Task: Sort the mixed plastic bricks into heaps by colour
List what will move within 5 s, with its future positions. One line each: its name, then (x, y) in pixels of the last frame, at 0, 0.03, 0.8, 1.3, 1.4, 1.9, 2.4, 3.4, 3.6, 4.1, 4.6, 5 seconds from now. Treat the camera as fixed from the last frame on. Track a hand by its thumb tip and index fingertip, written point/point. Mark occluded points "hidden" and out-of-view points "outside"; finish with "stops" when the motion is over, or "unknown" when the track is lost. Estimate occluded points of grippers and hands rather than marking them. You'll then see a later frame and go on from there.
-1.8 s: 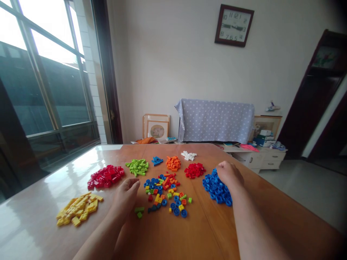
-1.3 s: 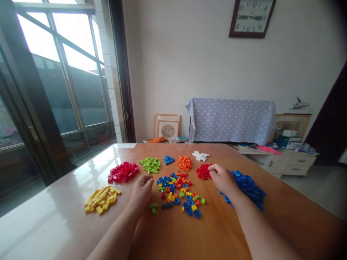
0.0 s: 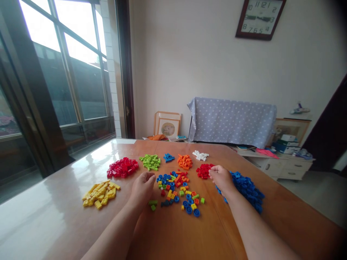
small orange brick: hidden hidden (194, 194) (194, 194) (194, 194) (192, 193) (190, 184) (187, 163) hidden hidden hidden hidden
right hand: (210, 170)/(210, 170) (210, 170)/(210, 170) (205, 174)/(204, 173) (200, 191)/(199, 191) (199, 193)/(199, 194) (192, 193)/(196, 194) (193, 186)/(193, 182) (187, 165)/(187, 164) (186, 161)/(187, 160) (189, 169)/(188, 169) (182, 173)/(180, 172) (179, 173)/(179, 174)

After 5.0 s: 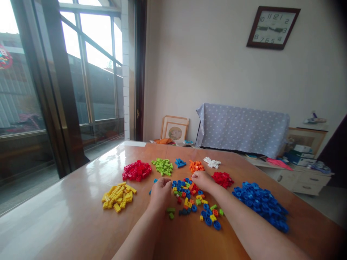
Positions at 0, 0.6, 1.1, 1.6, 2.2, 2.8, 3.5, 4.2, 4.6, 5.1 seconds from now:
round blue brick: (217, 226) (217, 226) (217, 226) (217, 226) (217, 226) (217, 226) (221, 215) (237, 198) (237, 194) hidden
small blue brick: hidden hidden (185, 183) (240, 182) hidden hidden hidden hidden hidden hidden
right hand: (194, 180)/(193, 181) (195, 182)/(195, 184) (186, 185)/(185, 183) (241, 186)/(239, 183) (265, 195)/(263, 190) (227, 202)/(224, 204) (225, 219)/(223, 216) (239, 202)/(234, 195) (242, 200)/(238, 194) (223, 214)/(220, 214)

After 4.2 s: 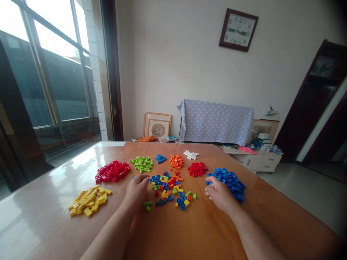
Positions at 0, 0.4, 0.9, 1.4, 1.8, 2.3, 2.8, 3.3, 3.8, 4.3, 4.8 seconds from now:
square orange brick: (189, 198) (189, 198) (189, 198) (189, 198) (191, 200) (191, 199) (183, 189) (181, 167) hidden hidden hidden
right hand: (209, 187)/(205, 181) (211, 184)/(208, 180) (195, 199)/(192, 199) (193, 197)/(191, 198) (195, 198)/(192, 198) (194, 201)/(192, 200) (186, 191)/(185, 190) (182, 169)/(181, 169) (181, 167)/(180, 165) (194, 181)/(192, 180) (193, 194)/(191, 194)

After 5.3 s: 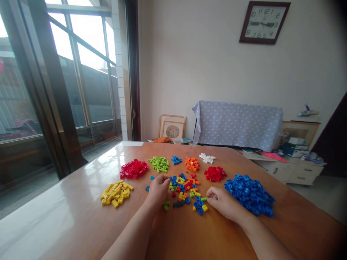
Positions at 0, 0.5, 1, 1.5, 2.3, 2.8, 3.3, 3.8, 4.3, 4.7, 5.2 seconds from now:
oblong lime green brick: (204, 199) (202, 195) (191, 189) (177, 185) (169, 171) (166, 171) hidden hidden hidden hidden hidden
left hand: (170, 180)/(171, 181) (171, 180)/(171, 182) (172, 180)/(173, 181) (164, 180)/(164, 176) (160, 179)/(157, 174) (160, 179)/(157, 174) unknown
right hand: (209, 200)/(208, 200) (206, 196)/(206, 198) (194, 193)/(194, 195) (180, 186)/(180, 188) (174, 171)/(174, 173) (173, 173)/(170, 174) (185, 178)/(183, 179) (205, 188)/(201, 188) (204, 194)/(204, 198) (207, 194)/(209, 198) (206, 193)/(208, 196)

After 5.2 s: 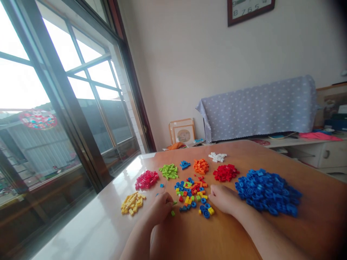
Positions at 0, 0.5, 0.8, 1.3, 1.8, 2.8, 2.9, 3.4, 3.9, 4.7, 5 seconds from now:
long green brick: (175, 204) (170, 186) hidden hidden hidden hidden hidden hidden hidden hidden hidden
small green brick: (173, 213) (173, 213) (173, 213) (173, 213) (173, 213) (173, 199) (173, 198) (164, 180) hidden hidden hidden
left hand: (170, 205)/(172, 206) (170, 189)/(170, 187) (166, 181)/(167, 178) (169, 175)/(169, 172) (168, 177)/(168, 174) (174, 206)/(175, 201) (173, 203)/(175, 196) (167, 180)/(166, 178) (172, 171)/(169, 171) (164, 179)/(164, 176) (166, 178)/(167, 176)

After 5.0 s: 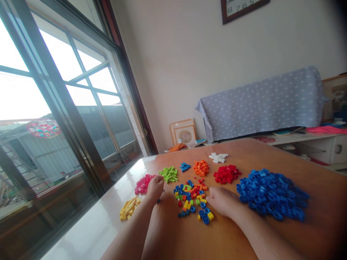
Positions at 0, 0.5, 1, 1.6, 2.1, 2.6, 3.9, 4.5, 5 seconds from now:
small lime green brick: hidden hidden hidden hidden hidden hidden (194, 199) (178, 192) (170, 176)
left hand: (165, 181)/(166, 179) (174, 198)/(178, 195) (175, 201)/(180, 196) (183, 198)/(187, 195) (185, 197)/(187, 195) (168, 175)/(168, 173) (198, 204)/(199, 202) (183, 189)/(183, 187) (174, 178)/(172, 176)

